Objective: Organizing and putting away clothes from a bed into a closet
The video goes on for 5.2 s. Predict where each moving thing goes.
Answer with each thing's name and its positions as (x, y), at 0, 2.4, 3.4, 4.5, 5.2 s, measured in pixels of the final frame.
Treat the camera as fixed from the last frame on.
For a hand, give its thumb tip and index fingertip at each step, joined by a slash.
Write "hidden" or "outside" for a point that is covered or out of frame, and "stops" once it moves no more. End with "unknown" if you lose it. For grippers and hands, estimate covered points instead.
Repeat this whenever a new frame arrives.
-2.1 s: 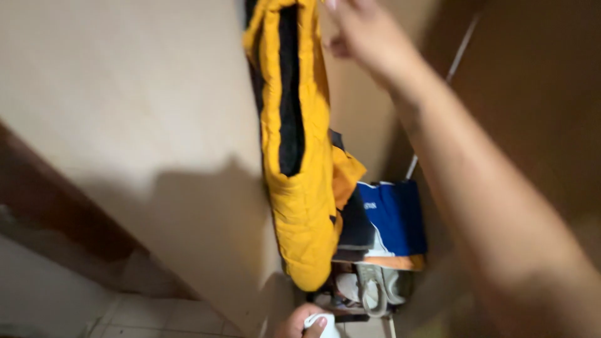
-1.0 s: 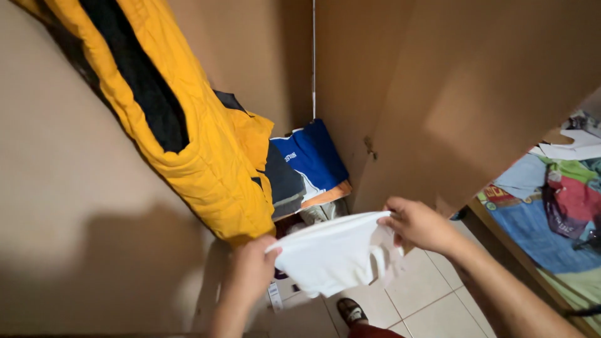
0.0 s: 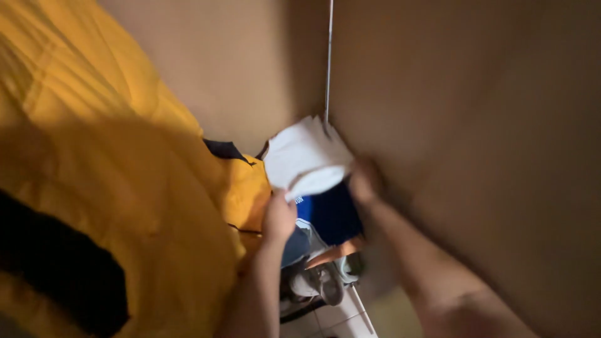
white garment: (305, 160) (313, 205) hidden hidden hidden
left hand: (292, 201)/(288, 197) outside outside outside outside
right hand: (352, 168)/(354, 166) (340, 262)/(334, 268) unknown

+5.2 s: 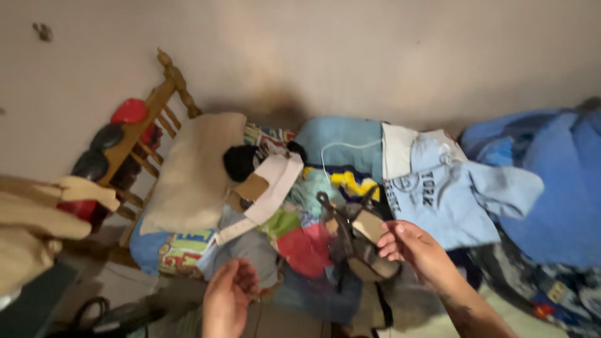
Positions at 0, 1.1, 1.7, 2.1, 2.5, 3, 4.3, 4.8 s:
left hand: (234, 264)/(244, 263) (387, 212)/(392, 221) outside outside outside outside unknown
right hand: (397, 227)/(383, 229) outside outside unknown

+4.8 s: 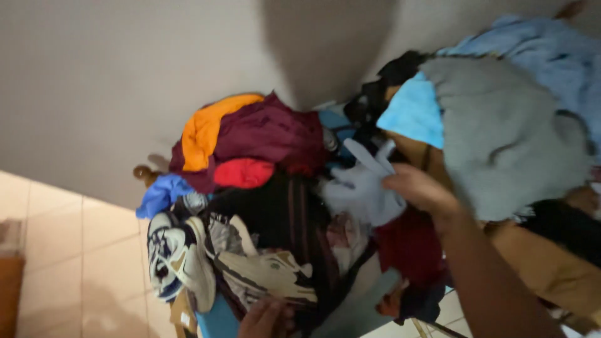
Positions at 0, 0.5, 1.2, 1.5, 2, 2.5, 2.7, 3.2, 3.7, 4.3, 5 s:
light blue ribbed top: (364, 188) outside hidden hidden hidden hidden hidden hidden hidden hidden hidden
left hand: (278, 301)/(286, 305) outside unknown
right hand: (383, 188)/(377, 190) outside unknown

